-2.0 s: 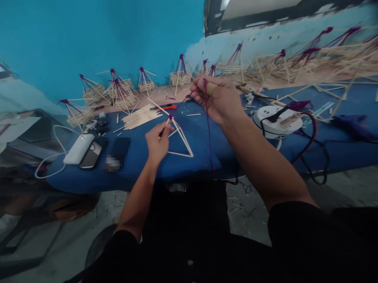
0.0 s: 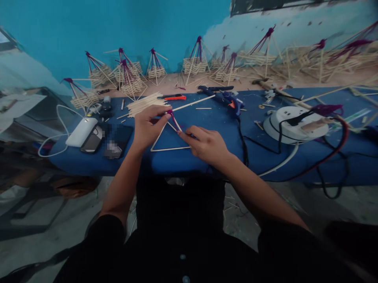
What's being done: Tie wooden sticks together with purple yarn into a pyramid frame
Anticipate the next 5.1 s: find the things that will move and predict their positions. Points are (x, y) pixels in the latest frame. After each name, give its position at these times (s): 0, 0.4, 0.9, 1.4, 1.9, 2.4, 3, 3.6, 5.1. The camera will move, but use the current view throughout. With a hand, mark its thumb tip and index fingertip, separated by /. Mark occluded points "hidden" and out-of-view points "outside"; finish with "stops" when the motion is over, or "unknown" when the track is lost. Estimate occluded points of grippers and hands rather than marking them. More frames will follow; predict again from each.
wooden stick pyramid frame: (170, 134) (172, 137) (160, 171) (165, 175) (166, 179) (168, 186) (172, 182) (170, 191) (179, 190)
purple yarn strand: (176, 125) (182, 131) (191, 134) (184, 137) (178, 138) (178, 138) (184, 132) (185, 137) (201, 135)
left hand: (170, 116)/(172, 110) (171, 113)/(171, 110) (176, 149)/(174, 139) (185, 157)/(183, 140) (179, 157)/(176, 146) (187, 162)/(177, 149) (193, 167)/(184, 143) (183, 166)/(179, 143) (204, 173)/(174, 159)
right hand: (190, 137)/(177, 135) (194, 137)/(179, 139) (197, 123)/(183, 127) (172, 114)/(167, 118) (172, 117)/(163, 121) (166, 120)/(160, 124) (168, 110)/(173, 110) (174, 122)/(179, 118) (183, 129)/(197, 118)

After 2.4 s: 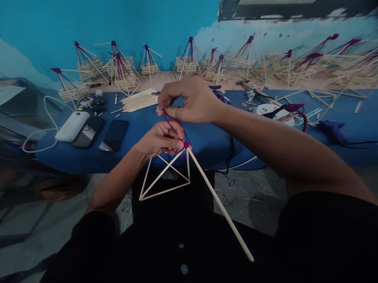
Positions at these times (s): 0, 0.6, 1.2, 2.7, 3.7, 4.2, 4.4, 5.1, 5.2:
wooden stick pyramid frame: (170, 171) (173, 167) (173, 174) (181, 172) (166, 149) (160, 145) (154, 134) (163, 121) (166, 118)
purple yarn strand: (177, 127) (184, 120) (185, 126) (201, 122) (189, 134) (240, 109) (221, 86) (190, 114) (188, 117)
left hand: (188, 146)/(176, 138) (193, 150)/(182, 133) (186, 149)/(178, 132) (204, 154)/(174, 146) (182, 122)/(168, 125) (167, 115)/(163, 109) (153, 102)/(148, 99) (161, 94)/(157, 90) (162, 94)/(159, 90)
right hand: (166, 110)/(161, 114) (170, 100)/(175, 99) (175, 112)/(179, 108) (186, 115)/(197, 107) (213, 141)/(218, 146) (249, 104)/(272, 90) (254, 71)/(269, 67) (210, 134)/(205, 133) (206, 140)/(200, 139)

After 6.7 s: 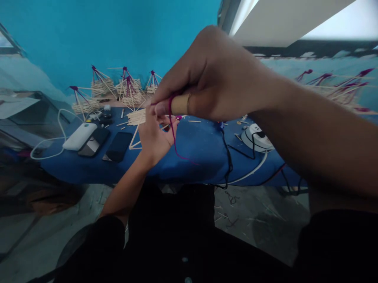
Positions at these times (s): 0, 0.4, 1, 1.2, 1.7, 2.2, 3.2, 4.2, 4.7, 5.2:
wooden stick pyramid frame: (137, 140) (136, 143) (166, 131) (166, 134) (136, 131) (132, 135) (157, 147) (166, 151) (166, 148) (138, 139)
purple yarn strand: hidden (148, 137) (177, 89) (190, 97) (166, 104) (142, 119) (169, 138) (161, 138) (197, 141) (181, 129)
left hand: (176, 120)/(164, 116) (184, 118)/(171, 117) (170, 124)/(166, 122) (169, 127)/(167, 125) (118, 100)/(111, 102) (117, 99)/(107, 108) (149, 113)/(141, 118) (162, 121)/(156, 122) (173, 133)/(170, 132) (188, 136)/(176, 145)

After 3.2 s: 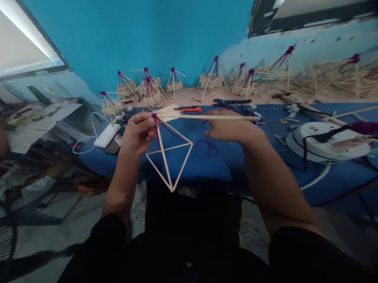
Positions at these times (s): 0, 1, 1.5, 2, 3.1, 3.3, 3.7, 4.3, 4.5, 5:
wooden stick pyramid frame: (168, 151) (177, 156) (178, 152) (149, 142) (145, 139) (113, 138) (152, 151) (182, 167) (176, 154) (151, 143)
purple yarn strand: (186, 139) (174, 141) (212, 148) (192, 134) (148, 107) (145, 105) (173, 123) (174, 145) (188, 140) (194, 145)
left hand: (160, 115)/(153, 120) (173, 124)/(169, 124) (188, 136)/(184, 135) (204, 140)/(190, 149) (117, 111)/(115, 123) (77, 107)/(82, 119) (124, 116)/(126, 129) (171, 133)/(163, 141) (171, 131)/(162, 133) (193, 143)/(196, 149)
right hand: (204, 132)/(194, 125) (184, 153)/(183, 158) (233, 161)/(231, 170) (175, 113)/(178, 122) unknown

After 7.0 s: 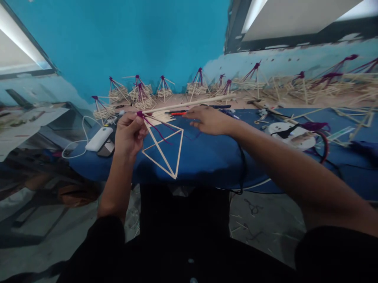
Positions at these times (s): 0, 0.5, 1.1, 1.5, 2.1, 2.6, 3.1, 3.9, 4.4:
wooden stick pyramid frame: (162, 145) (176, 153) (179, 145) (182, 145) (188, 144) (189, 146) (189, 150) (194, 152) (193, 157)
purple yarn strand: (156, 128) (173, 135) (190, 134) (186, 137) (186, 135) (182, 148) (191, 141) (197, 127) (195, 141)
left hand: (143, 117)/(136, 125) (165, 126)/(156, 131) (178, 128)/(174, 130) (181, 127)/(180, 128) (183, 127)/(177, 128) (188, 130)/(179, 129) (190, 132)/(183, 135) (196, 131)/(187, 135) (193, 132)/(182, 136)
right hand: (191, 122)/(182, 121) (182, 147)/(177, 136) (203, 144)/(212, 158) (189, 150)/(193, 163) (178, 163)/(179, 166) (184, 166)/(188, 171) (197, 138)/(194, 144) (207, 121)/(203, 121) (196, 149)/(197, 153)

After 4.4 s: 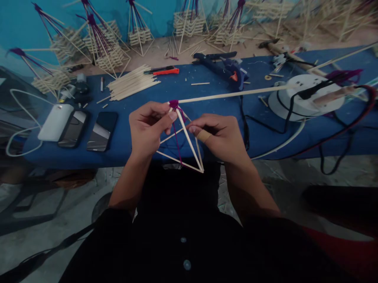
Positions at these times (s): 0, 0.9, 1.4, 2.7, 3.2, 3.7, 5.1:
wooden stick pyramid frame: (182, 141) (188, 162) (184, 161) (165, 159) (160, 139) (161, 141) (173, 150)
purple yarn strand: (184, 117) (193, 139) (192, 138) (180, 123) (175, 128) (172, 131) hidden
left hand: (180, 105)/(165, 112) (195, 136)/(183, 128) (196, 141)/(181, 132) (182, 126)/(170, 127) (154, 105)/(143, 107) (158, 104)/(145, 104) (177, 122)/(165, 116)
right hand: (186, 129)/(187, 134) (186, 163)/(179, 154) (187, 140)/(191, 140) (198, 128)/(219, 143) unknown

